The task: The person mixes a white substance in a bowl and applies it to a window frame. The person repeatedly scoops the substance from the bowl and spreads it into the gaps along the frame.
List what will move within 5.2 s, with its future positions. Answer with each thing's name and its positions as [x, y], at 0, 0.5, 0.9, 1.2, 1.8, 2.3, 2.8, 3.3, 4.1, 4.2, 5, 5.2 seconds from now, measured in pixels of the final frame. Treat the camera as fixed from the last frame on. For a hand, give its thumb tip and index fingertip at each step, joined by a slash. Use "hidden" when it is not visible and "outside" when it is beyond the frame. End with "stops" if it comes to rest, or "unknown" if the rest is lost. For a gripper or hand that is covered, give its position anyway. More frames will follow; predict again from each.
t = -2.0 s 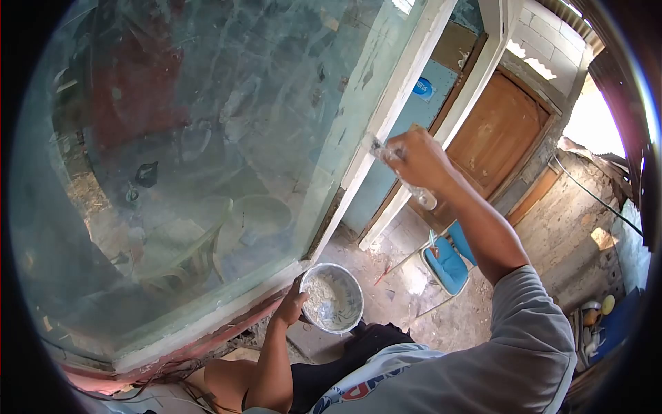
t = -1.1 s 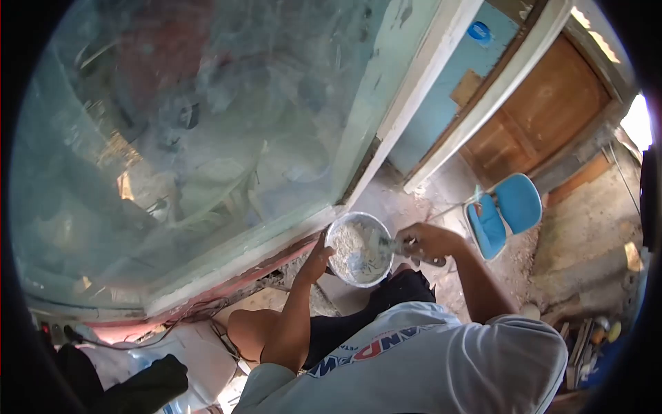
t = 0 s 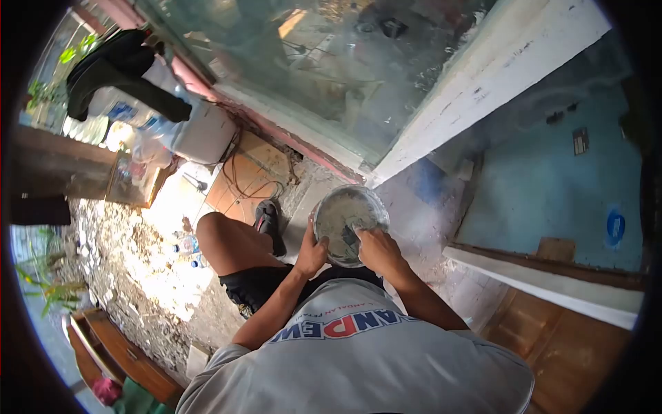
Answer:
round bowl of white putty: [351, 225] [342, 230] [339, 233] [318, 221] [278, 151] [286, 156] [304, 173] [319, 194] [322, 188] [323, 186] [320, 178] [324, 179]
putty knife: [358, 238] [359, 237] [358, 246] [367, 246] [382, 207] [376, 181] [397, 164] [375, 174] [373, 179] [377, 173] [369, 174] [376, 176]
left hand: [325, 242]/[321, 208] [320, 247]/[305, 219] [317, 250]/[301, 221] [294, 246]/[286, 222] [268, 190]/[253, 177] [246, 166]/[247, 148] [287, 150]/[314, 140] [302, 171]/[328, 159] [308, 170]/[334, 155] [308, 169]/[334, 154] [305, 162]/[330, 147] [308, 163]/[332, 147]
right hand: [366, 241]/[362, 236] [370, 244]/[365, 236] [365, 253]/[358, 239] [378, 256]/[361, 243] [380, 214]/[387, 208] [372, 186]/[378, 185] [396, 170]/[403, 168] [379, 162]/[389, 171] [383, 155]/[389, 170] [384, 154]/[391, 166] [376, 159]/[382, 168] [383, 159]/[389, 169]

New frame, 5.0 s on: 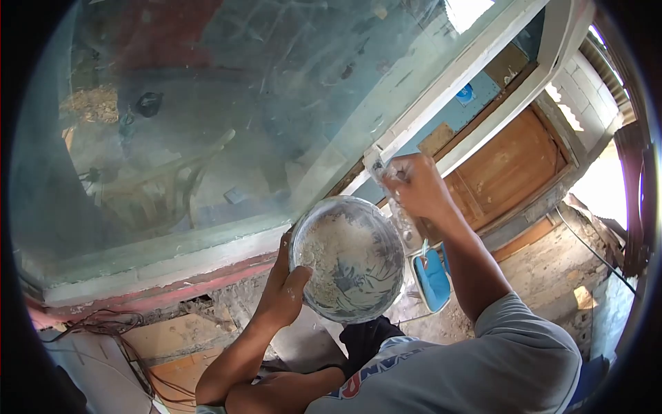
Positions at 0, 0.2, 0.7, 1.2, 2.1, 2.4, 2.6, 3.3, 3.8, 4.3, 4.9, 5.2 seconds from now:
round bowl of white putty: [348, 260] [344, 259] [348, 259] [348, 259] [348, 270] [340, 270] [342, 271] [345, 275] [348, 278] [343, 278] stops
putty knife: [391, 197] [387, 196] [393, 187] [413, 175] [376, 201] [386, 200] [381, 199] [367, 209] [389, 197] [381, 202] [390, 191] [408, 198]
left hand: [306, 270]/[298, 227] [305, 268]/[293, 228] [308, 270]/[302, 226] [309, 270]/[304, 223] [310, 276]/[303, 235] [306, 277]/[299, 235] [305, 278]/[297, 238] [310, 281]/[302, 240] [314, 280]/[302, 243] [311, 281]/[301, 243] [314, 282]/[308, 246] [314, 284]/[306, 245]
right hand: [388, 176]/[396, 180] [382, 175]/[391, 179] [388, 162]/[399, 169] [404, 148]/[414, 155] [374, 184]/[378, 185] [382, 185]/[387, 187] [374, 179]/[381, 182] [362, 186]/[372, 191] [380, 174]/[388, 179] [379, 188]/[380, 186] [392, 187]/[392, 186] [403, 193]/[407, 193]

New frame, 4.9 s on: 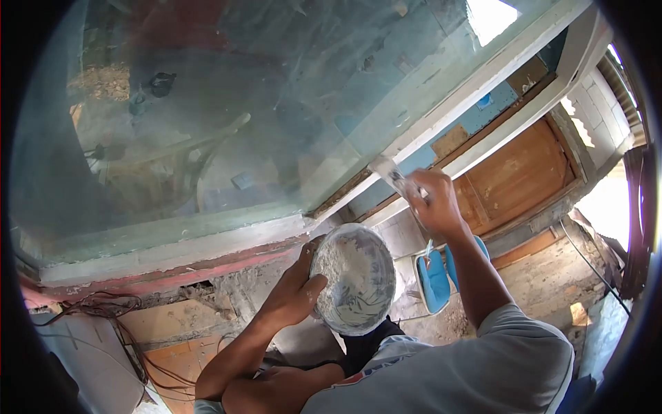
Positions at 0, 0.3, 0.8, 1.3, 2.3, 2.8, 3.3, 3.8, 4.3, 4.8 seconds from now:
round bowl of white putty: [352, 279] [351, 280] [356, 282] [357, 285] [354, 285] [355, 287] [357, 289] [359, 291] [362, 292] [364, 294]
putty knife: [405, 190] [422, 199] [397, 200] [433, 178] [402, 197] [396, 200] [479, 150] [407, 187] [457, 162] [454, 173]
left hand: [322, 278]/[318, 240] [322, 280]/[316, 239] [325, 279]/[323, 241] [327, 280]/[331, 245] [328, 280]/[326, 246] [327, 282]/[327, 246] [327, 279]/[332, 244] [334, 283]/[336, 250] [337, 284]/[340, 252] [340, 284]/[344, 254]
right hand: [408, 187]/[409, 185] [418, 193]/[422, 193] [391, 185]/[395, 180] [426, 158]/[431, 157] [397, 183]/[398, 177] [391, 183]/[393, 182] [480, 132]/[482, 140] [410, 188]/[411, 180] [452, 160]/[460, 158] [449, 164]/[451, 157]

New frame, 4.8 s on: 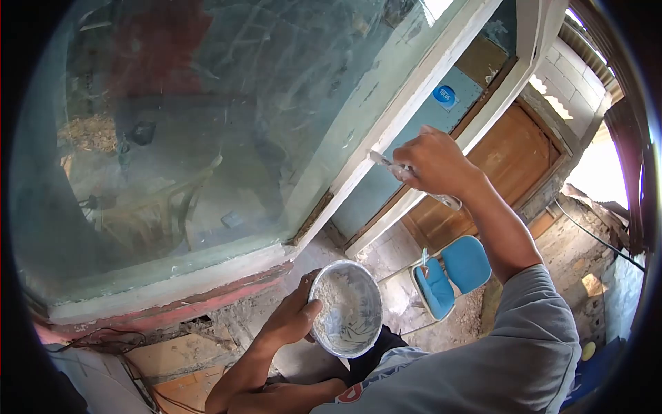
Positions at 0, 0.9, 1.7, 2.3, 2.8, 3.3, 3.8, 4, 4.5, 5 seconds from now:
round bowl of white putty: [344, 308] [333, 308] [325, 310] [327, 311] [302, 284] [304, 275] [299, 274] [306, 282] [305, 287] [304, 292]
putty knife: [412, 178] [352, 221] [342, 231] [346, 231] [352, 291] [340, 291] [361, 295] [355, 241] [349, 230] [344, 229]
left hand: [319, 301]/[321, 273] [306, 304]/[304, 270] [299, 305]/[299, 274] [301, 305]/[299, 273] [277, 296]/[267, 260] [285, 299]/[268, 255] [278, 298]/[260, 255] [282, 299]/[270, 258] [282, 303]/[272, 264] [281, 307]/[270, 267]
right hand: [405, 171]/[407, 164] [347, 215]/[349, 207] [334, 208]/[347, 212] [340, 208]/[351, 211] [334, 281]/[343, 282] [320, 272]/[318, 285] [333, 280]/[331, 288] [349, 234]/[352, 231] [338, 211]/[344, 208] [336, 208]/[344, 209]

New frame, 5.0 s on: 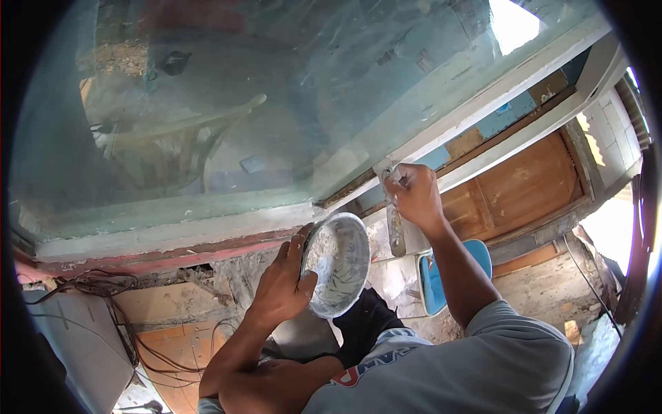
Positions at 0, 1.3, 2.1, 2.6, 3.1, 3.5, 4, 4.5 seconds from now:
round bowl of white putty: [335, 265] [333, 269] [334, 275] [335, 276] stops
putty knife: [392, 206] [381, 213] [378, 212] [391, 208] [400, 206] [421, 212] [381, 213] [418, 198]
left hand: [306, 277]/[302, 230] [308, 280]/[302, 233] [315, 281]/[306, 234] [315, 280]/[308, 233] [317, 280]/[309, 236] [316, 280]/[308, 237] [317, 281]/[310, 239] [318, 281]/[312, 241]
right hand: [389, 181]/[396, 185] [378, 195]/[386, 194] [376, 186]/[385, 192] [387, 184]/[398, 189] [396, 185]/[405, 188] [417, 193]/[420, 194] [378, 197]/[386, 196] [414, 171]/[423, 174]

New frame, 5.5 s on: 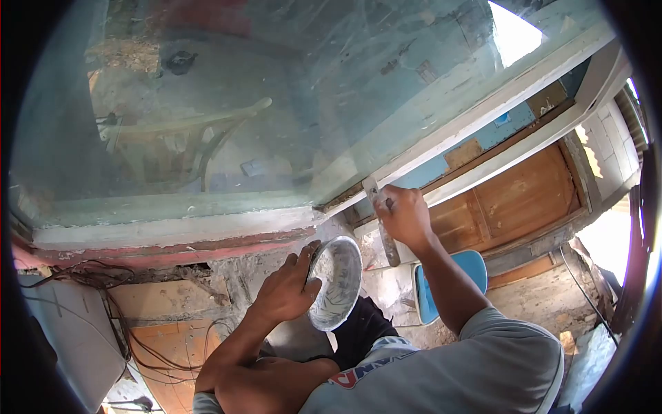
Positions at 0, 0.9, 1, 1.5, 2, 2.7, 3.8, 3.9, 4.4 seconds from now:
round bowl of white putty: [334, 283] [336, 284] [337, 285] [333, 287] [332, 286] [333, 285] [326, 270] [320, 262] [310, 254]
putty knife: [383, 220] [417, 202] [429, 197] [392, 214] [411, 207] [448, 186] [419, 240] [379, 264] [344, 273]
left hand: [316, 282]/[310, 244] [318, 282]/[313, 243] [318, 282]/[313, 244] [317, 285]/[311, 247] [316, 284]/[310, 246] [316, 283]/[311, 245] [300, 276]/[298, 232] [290, 274]/[284, 230] [279, 274]/[272, 228]
right hand: [378, 203]/[383, 200] [409, 181]/[416, 182] [426, 169]/[433, 175] [388, 197]/[391, 191] [407, 185]/[416, 189] [449, 159]/[451, 165] [417, 222]/[410, 221] [373, 258]/[371, 257] [334, 265]/[331, 251]

